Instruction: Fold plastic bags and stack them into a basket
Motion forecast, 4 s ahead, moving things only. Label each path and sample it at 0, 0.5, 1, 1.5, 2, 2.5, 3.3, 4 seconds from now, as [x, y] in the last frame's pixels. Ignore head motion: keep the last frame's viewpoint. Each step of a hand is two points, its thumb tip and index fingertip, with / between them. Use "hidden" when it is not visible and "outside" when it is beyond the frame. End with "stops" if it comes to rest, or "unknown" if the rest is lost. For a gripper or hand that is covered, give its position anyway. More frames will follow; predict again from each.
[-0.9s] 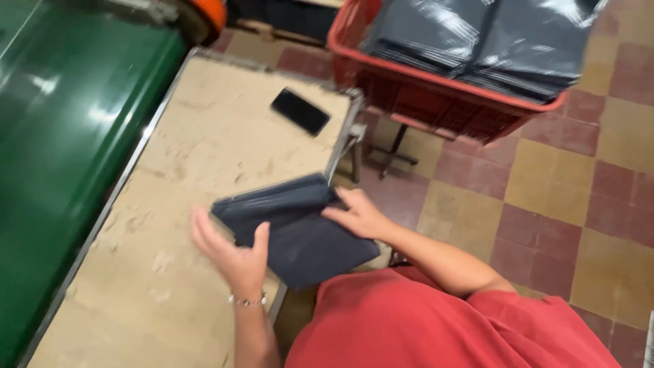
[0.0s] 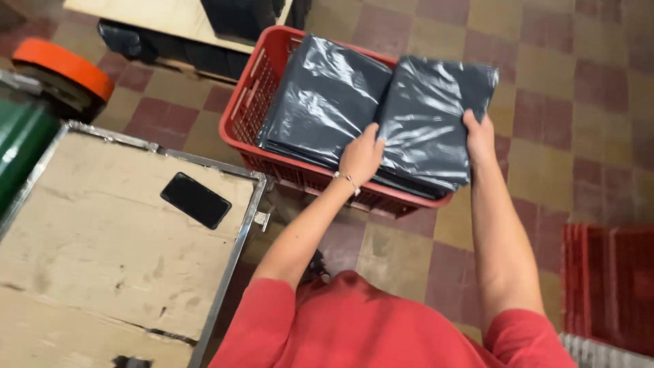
folded bundle of black plastic bags: [435, 121] [423, 122] [432, 123] [438, 146] hidden hidden hidden hidden
left hand: [382, 141]/[378, 125] [449, 165]/[431, 127] [449, 161]/[431, 119] [432, 201]/[421, 174] [278, 365]/[280, 360] outside outside outside
right hand: [467, 107]/[468, 107] [429, 96]/[433, 63] [408, 100]/[399, 70] [431, 101]/[426, 63] [278, 316]/[261, 309] [140, 355]/[138, 350] [118, 334]/[119, 324] [121, 327]/[125, 316]

